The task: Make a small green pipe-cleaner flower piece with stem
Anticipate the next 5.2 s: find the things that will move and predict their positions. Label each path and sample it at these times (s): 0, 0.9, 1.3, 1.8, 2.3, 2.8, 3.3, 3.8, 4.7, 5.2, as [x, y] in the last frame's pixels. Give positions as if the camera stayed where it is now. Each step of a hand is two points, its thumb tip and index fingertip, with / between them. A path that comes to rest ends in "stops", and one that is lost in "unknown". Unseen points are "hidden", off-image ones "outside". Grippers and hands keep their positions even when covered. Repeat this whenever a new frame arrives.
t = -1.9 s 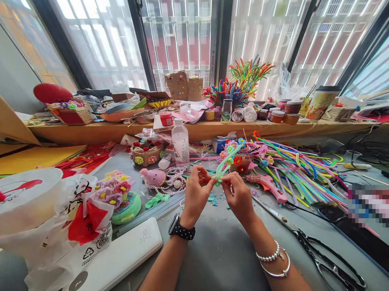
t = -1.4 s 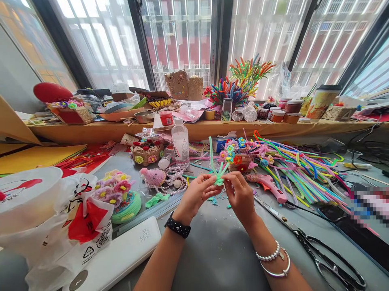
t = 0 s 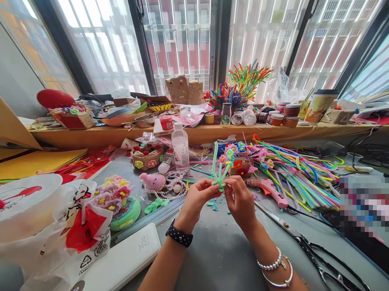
green pipe-cleaner flower with stem: [219, 181] [227, 184] [216, 177] [220, 182] [221, 182] [221, 182] [222, 184] [220, 181] stops
left hand: [221, 186]/[217, 186] [221, 193]/[230, 189] [217, 182]/[216, 182] [220, 184]/[218, 185] [219, 184]/[217, 186] [219, 184]/[216, 187] [221, 188]/[217, 189] [220, 183]/[217, 180] [217, 182]/[213, 184] [215, 180]/[212, 182]
right hand: [227, 186]/[223, 184] [224, 186]/[226, 193] [226, 180]/[222, 182] [223, 183]/[224, 188] [224, 182]/[219, 188] [223, 183]/[219, 188] [226, 182]/[225, 183] [228, 181]/[225, 180] [234, 176]/[230, 179] [223, 183]/[221, 185]

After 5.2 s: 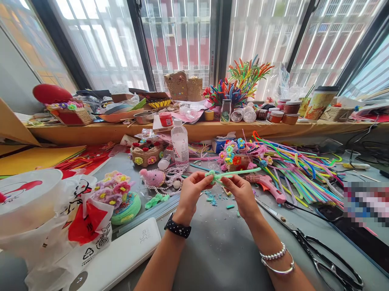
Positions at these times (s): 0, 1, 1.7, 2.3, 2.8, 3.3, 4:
green pipe-cleaner flower with stem: [217, 176] [214, 174] [221, 180] [222, 187] [216, 176] stops
left hand: [214, 176]/[211, 178] [213, 176]/[211, 173] [218, 182]/[218, 179] [222, 189]/[219, 190] [214, 177]/[211, 177] [217, 179]/[215, 181] [217, 179]/[213, 179]

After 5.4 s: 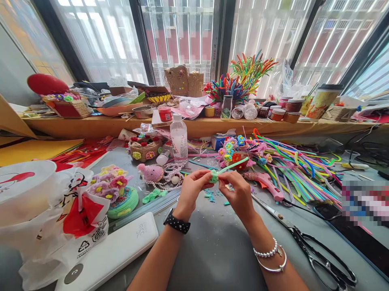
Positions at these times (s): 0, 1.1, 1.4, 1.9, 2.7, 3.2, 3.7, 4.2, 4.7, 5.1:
left hand: [214, 174]/[213, 173] [216, 180]/[213, 173] [216, 179]/[214, 173] [216, 178]/[214, 173] [216, 178]/[214, 175] [218, 178]/[222, 174] [216, 179]/[220, 176] [215, 177]/[214, 175] [216, 179]/[223, 176] [216, 175]/[214, 172]

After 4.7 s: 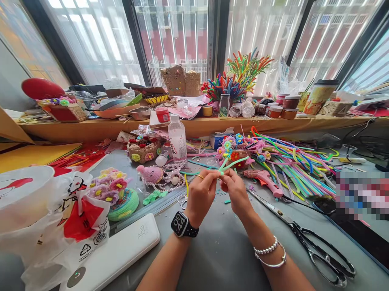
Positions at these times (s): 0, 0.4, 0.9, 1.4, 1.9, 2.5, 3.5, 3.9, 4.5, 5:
green pipe-cleaner flower with stem: [221, 171] [216, 169] [217, 170] [218, 172] [217, 173] [213, 172] [215, 178] [217, 178] [215, 176] [212, 175]
left hand: [215, 178]/[222, 175] [215, 174]/[214, 171] [217, 174]/[214, 171] [217, 175]/[207, 168] [216, 174]/[211, 168] [212, 171]/[204, 166] [218, 181]/[213, 173] [220, 180]/[216, 181] [215, 177]/[209, 179] [214, 175]/[208, 176]
right hand: [221, 174]/[222, 179] [222, 173]/[220, 175] [221, 174]/[218, 177] [222, 175]/[218, 178] [219, 176]/[218, 181] [221, 173]/[217, 173] [218, 177]/[221, 183] [218, 176]/[221, 185] [217, 179]/[220, 185] [215, 182]/[218, 185]

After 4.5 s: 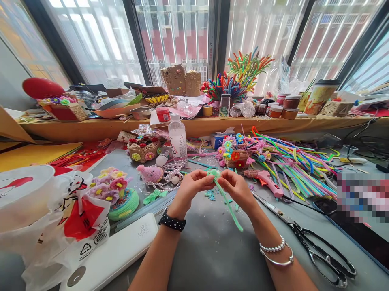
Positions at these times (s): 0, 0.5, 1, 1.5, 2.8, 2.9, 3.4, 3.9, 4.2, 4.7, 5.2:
green pipe-cleaner flower with stem: [215, 176] [212, 175] [216, 176] [215, 176] [216, 182] [216, 182] [217, 182] [217, 183] [219, 191] [212, 176] [213, 177]
left hand: [216, 177]/[210, 179] [214, 175]/[208, 175] [216, 175]/[213, 178] [215, 174]/[210, 178] [218, 178]/[213, 182] [217, 177]/[212, 182] [217, 176]/[214, 184] [218, 178]/[215, 185] [220, 186]/[221, 189] [212, 171]/[212, 173] [215, 175]/[214, 178]
right hand: [217, 179]/[220, 185] [215, 182]/[218, 185] [219, 178]/[216, 181] [219, 178]/[219, 177] [216, 187]/[217, 187] [217, 187]/[218, 187] [216, 186]/[221, 190] [220, 183]/[222, 188] [221, 186]/[225, 191] [219, 179]/[217, 182] [213, 185]/[214, 187]

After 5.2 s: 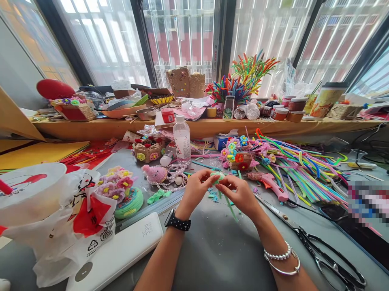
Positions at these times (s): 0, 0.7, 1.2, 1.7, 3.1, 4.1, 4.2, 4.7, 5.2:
green pipe-cleaner flower with stem: [218, 179] [215, 180] [217, 183] [216, 178] [214, 171] [224, 177] stops
left hand: [219, 176]/[218, 179] [217, 182]/[211, 186] [219, 185]/[212, 189] [217, 179]/[210, 186] [214, 172]/[213, 177] [223, 178]/[223, 175] [223, 179]/[223, 176] [223, 179]/[222, 178] [221, 177]/[214, 178]
right hand: [217, 186]/[218, 189] [220, 184]/[219, 189] [221, 183]/[221, 189] [223, 181]/[221, 186] [234, 173]/[232, 169] [235, 173]/[230, 173] [236, 172]/[230, 173] [230, 174]/[229, 178] [225, 177]/[227, 173]

